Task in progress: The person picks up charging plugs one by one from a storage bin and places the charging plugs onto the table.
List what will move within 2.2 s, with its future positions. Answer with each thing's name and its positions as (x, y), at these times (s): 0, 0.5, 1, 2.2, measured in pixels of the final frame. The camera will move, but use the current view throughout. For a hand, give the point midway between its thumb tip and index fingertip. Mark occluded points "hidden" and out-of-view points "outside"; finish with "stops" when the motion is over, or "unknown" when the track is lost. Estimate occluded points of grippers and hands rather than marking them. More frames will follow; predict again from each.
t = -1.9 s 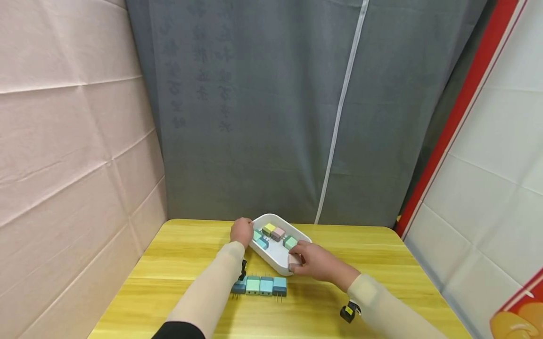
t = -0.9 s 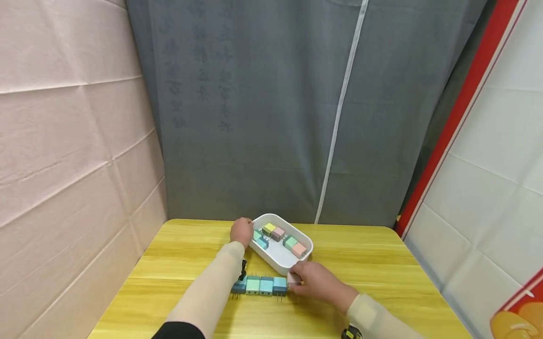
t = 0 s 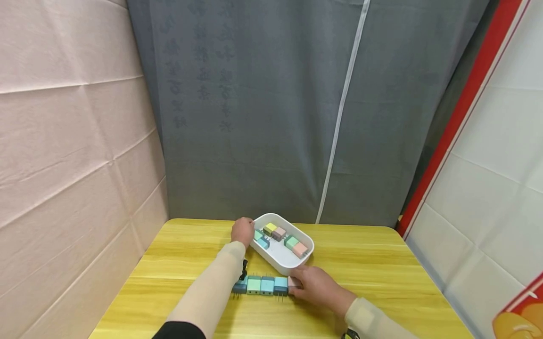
right hand: (289, 291) (289, 292) (291, 289) (283, 252)

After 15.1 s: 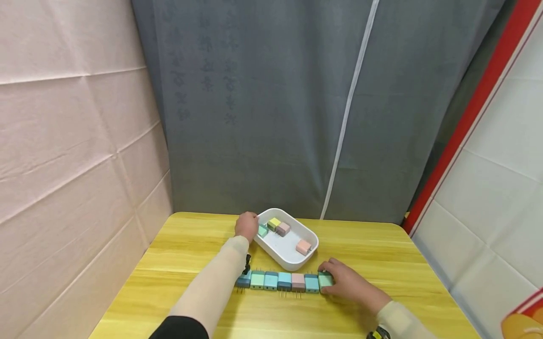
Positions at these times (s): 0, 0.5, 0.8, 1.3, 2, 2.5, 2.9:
right hand: (320, 286) (319, 287) (318, 288) (319, 283) (312, 250) (298, 245) (299, 249)

